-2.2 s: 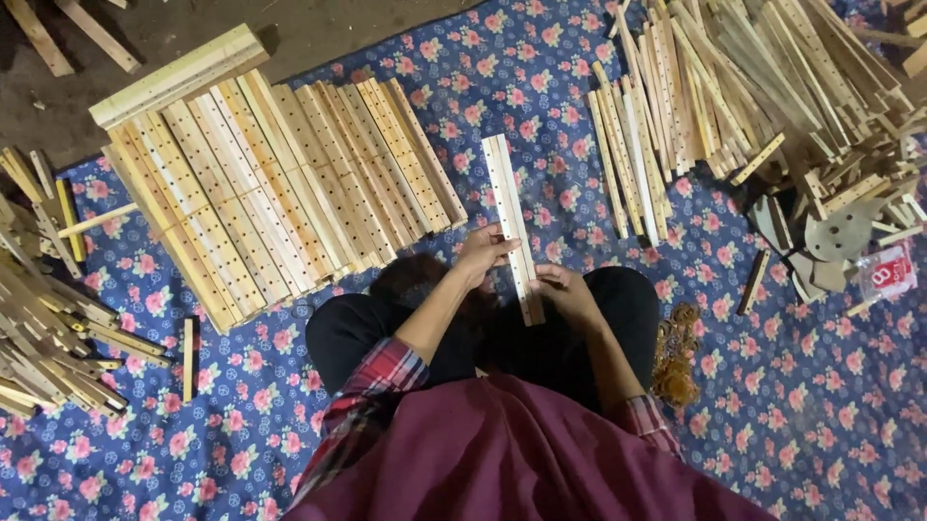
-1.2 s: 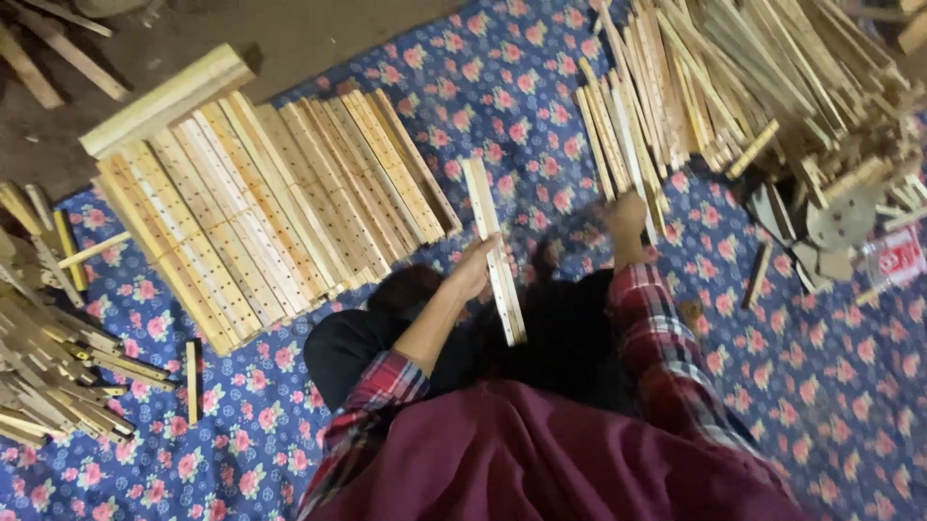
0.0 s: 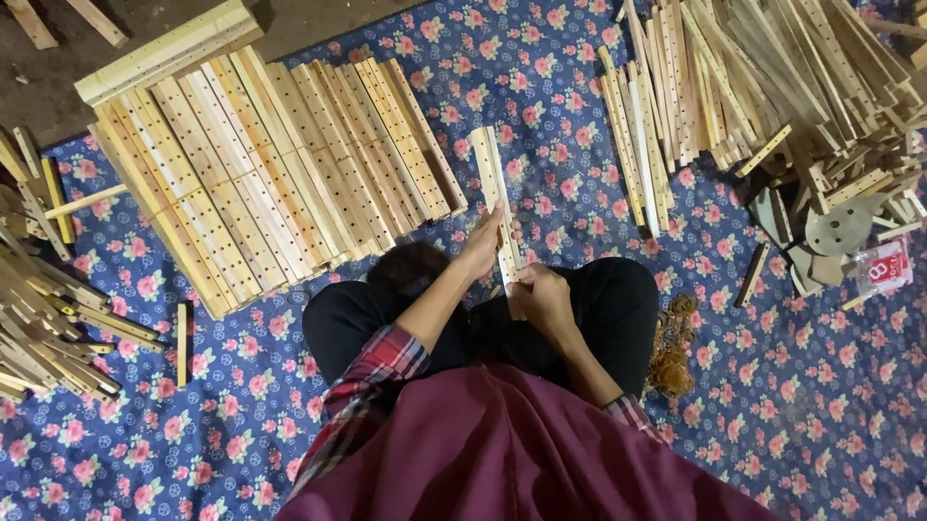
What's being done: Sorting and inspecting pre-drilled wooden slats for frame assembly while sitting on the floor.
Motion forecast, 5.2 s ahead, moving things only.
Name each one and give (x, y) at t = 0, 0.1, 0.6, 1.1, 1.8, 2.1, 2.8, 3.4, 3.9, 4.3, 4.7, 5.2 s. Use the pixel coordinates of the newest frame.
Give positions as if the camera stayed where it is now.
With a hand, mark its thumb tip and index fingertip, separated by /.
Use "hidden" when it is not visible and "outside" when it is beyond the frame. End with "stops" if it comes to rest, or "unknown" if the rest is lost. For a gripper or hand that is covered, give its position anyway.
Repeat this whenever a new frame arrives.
bundle of drilled wooden slats: (500, 221) (498, 220) (493, 217) (496, 214) (502, 219) (499, 219) (503, 214) (527, 253) (563, 328) (568, 338) (500, 274) (578, 342)
left hand: (502, 198)/(516, 212) (501, 197)/(516, 210) (489, 190)/(507, 204) (498, 184)/(512, 202) (501, 210)/(502, 210) (508, 205)/(512, 207) (507, 206)/(499, 211) (546, 251)/(535, 239) (581, 346)/(563, 330) (583, 343)/(570, 361) (527, 285)/(523, 285) (595, 365)/(574, 356)
right hand: (512, 287)/(518, 279) (504, 290)/(511, 279) (619, 206)/(638, 195) (532, 256)/(538, 251) (544, 253)/(546, 246) (645, 212)/(660, 210) (527, 278)/(536, 273) (550, 290)/(561, 291) (559, 252)/(583, 220) (577, 265)/(603, 218) (642, 316)/(648, 311) (669, 333)/(676, 332)

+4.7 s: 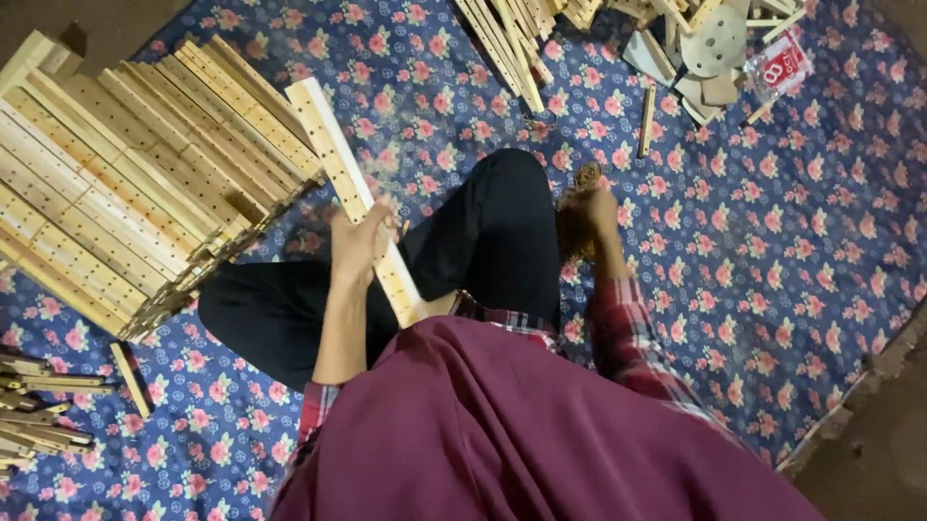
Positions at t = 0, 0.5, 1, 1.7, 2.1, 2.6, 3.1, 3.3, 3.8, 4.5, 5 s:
bundle of drilled wooden slats: (356, 200) (458, 238) (464, 220) (430, 239) (433, 261) (409, 224) (449, 238) (433, 251) (456, 229) (466, 190) (461, 199)
rubber band: hidden (599, 210) (497, 227) (514, 210) (484, 216) (436, 253) (478, 196) (472, 212) (489, 167) (482, 148) (467, 177)
left hand: (388, 201)/(384, 203) (480, 254)/(462, 253) (489, 243)/(478, 237) (437, 270)/(419, 246) (436, 285)/(428, 260) (428, 241)/(422, 241) (450, 269)/(439, 243) (434, 279)/(423, 254) (442, 286)/(436, 273) (460, 273)/(446, 263) (461, 286)/(446, 278)
right hand: (566, 205)/(571, 198) (590, 210)/(597, 207) (501, 229)/(509, 226) (496, 220)/(495, 185) (478, 237)/(480, 218) (469, 285)/(463, 297) (519, 174)/(524, 126) (468, 200)/(475, 167) (490, 151)/(499, 126) (467, 150)/(452, 155) (473, 142)/(450, 149)

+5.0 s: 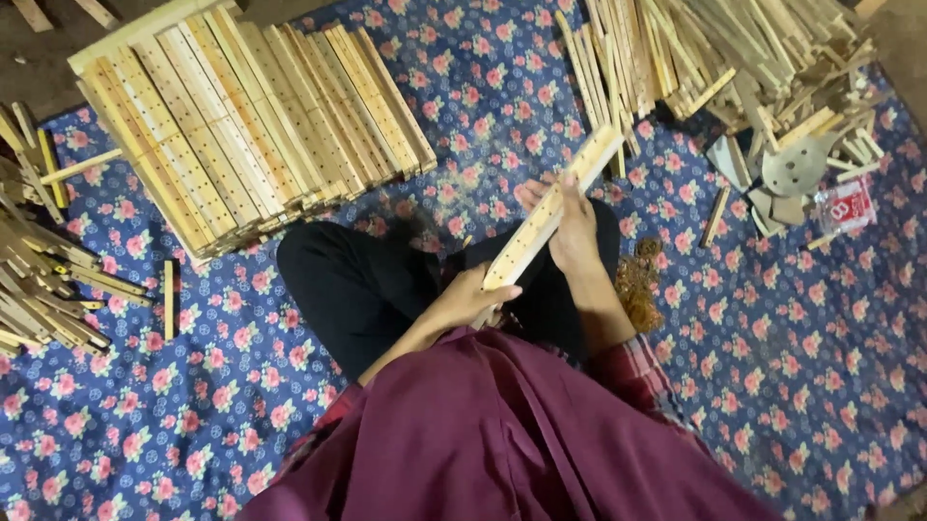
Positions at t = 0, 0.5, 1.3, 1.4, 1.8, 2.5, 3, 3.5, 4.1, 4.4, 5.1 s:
bundle of drilled wooden slats: (545, 220) (544, 204) (548, 191) (550, 200) (534, 204) (430, 139) (352, 90) stops
bundle of drilled wooden slats: hidden hidden hidden hidden hidden hidden hidden hidden (617, 97) (513, 156) (511, 158)
rubber band: (555, 203) (557, 183) (554, 179) (556, 187) (536, 188) hidden hidden hidden hidden hidden hidden
left hand: (523, 297)/(505, 288) (522, 276)/(506, 270) (524, 263)/(510, 262) (529, 270)/(515, 266) (515, 257)/(514, 271) (457, 219)/(419, 185) (392, 155)/(382, 129) (400, 168)/(392, 138) (516, 199)/(510, 185) (521, 170)/(522, 165) (524, 182)/(521, 171)
right hand: (573, 173)/(545, 175) (569, 168)/(541, 164) (567, 186)/(529, 190) (588, 161)/(553, 159) (546, 183)/(512, 189) (432, 180)/(446, 173) (372, 120)/(381, 110) (422, 139)/(417, 132) (606, 161)/(609, 156) (535, 221)/(529, 213) (527, 234)/(529, 224)

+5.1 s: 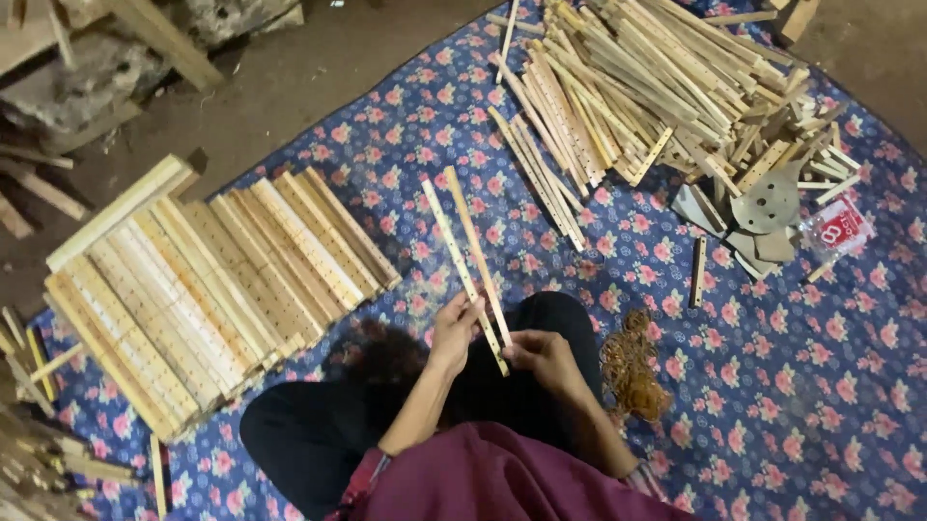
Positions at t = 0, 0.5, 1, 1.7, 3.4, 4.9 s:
bundle of drilled wooden slats: (466, 278) (463, 291) (458, 298) (470, 306) (444, 316) (439, 324)
left hand: (483, 300)/(480, 287) (480, 317)/(480, 302) (472, 316)/(475, 308) (484, 340)/(484, 326) (452, 309)/(453, 312) (440, 318)/(440, 314)
right hand: (498, 352)/(499, 338) (534, 314)/(533, 300) (618, 172)/(620, 172) (497, 380)/(498, 361) (543, 254)/(549, 243) (640, 169)/(644, 166)

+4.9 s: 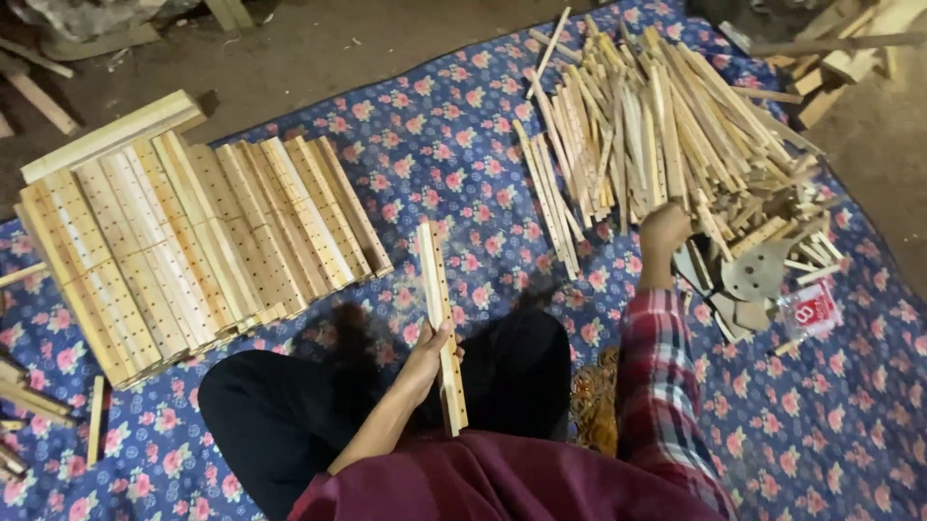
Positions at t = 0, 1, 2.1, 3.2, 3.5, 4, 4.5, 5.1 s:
bundle of drilled wooden slats: (442, 327) (458, 318) (456, 303) (447, 330) (449, 349) (462, 393) (465, 411) (495, 410)
left hand: (446, 322)/(443, 317) (462, 317)/(460, 307) (460, 308)/(469, 300) (469, 356)/(455, 330) (469, 369)/(465, 359) (485, 414)/(475, 404) (494, 426)/(481, 423) (518, 437)/(502, 448)
right hand: (656, 217)/(660, 215) (481, 419)/(488, 408) (568, 305)/(569, 300) (483, 446)/(489, 425) (433, 456)/(442, 424) (497, 385)/(492, 369) (450, 338)/(472, 304) (515, 319)/(523, 311)

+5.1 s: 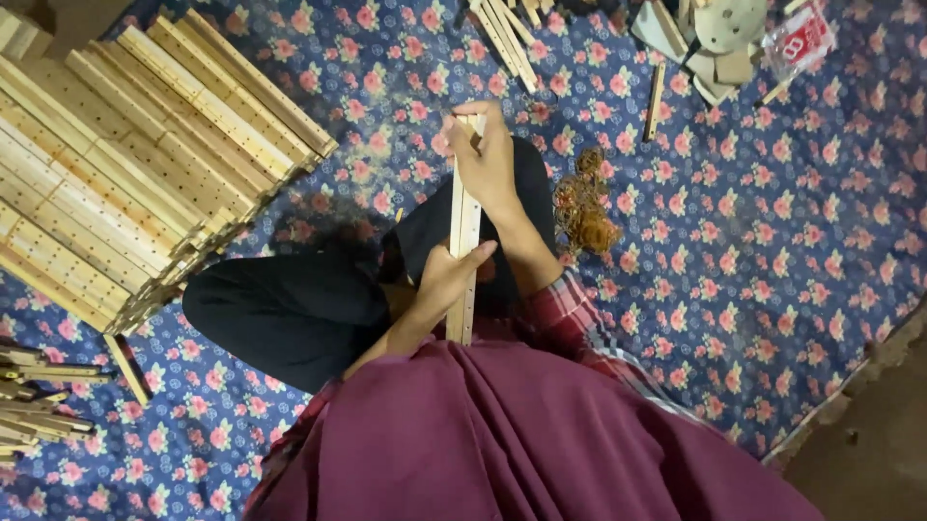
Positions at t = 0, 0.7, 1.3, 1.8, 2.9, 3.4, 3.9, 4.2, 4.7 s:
bundle of drilled wooden slats: (465, 227) (414, 165) (430, 159) (424, 190) (465, 245) (457, 254) (435, 240) (429, 233) (432, 223)
rubber band: hidden (600, 196) (515, 188) (452, 240) (490, 207) (478, 181) (434, 188) (429, 211) (434, 214)
left hand: (496, 247)/(485, 264) (449, 180)/(446, 204) (466, 209)/(447, 208) (446, 242)/(422, 222) (472, 284)/(451, 256) (471, 298)/(454, 275) (469, 273)/(453, 273) (463, 307)/(450, 327) (463, 293)/(452, 312)
right hand: (454, 123)/(461, 113) (596, 193)/(607, 191) (513, 187)/(524, 180) (464, 259)/(467, 247) (517, 176)/(539, 140) (470, 164)/(467, 152) (419, 107)/(394, 117) (402, 185)/(402, 188) (414, 195)/(411, 201)

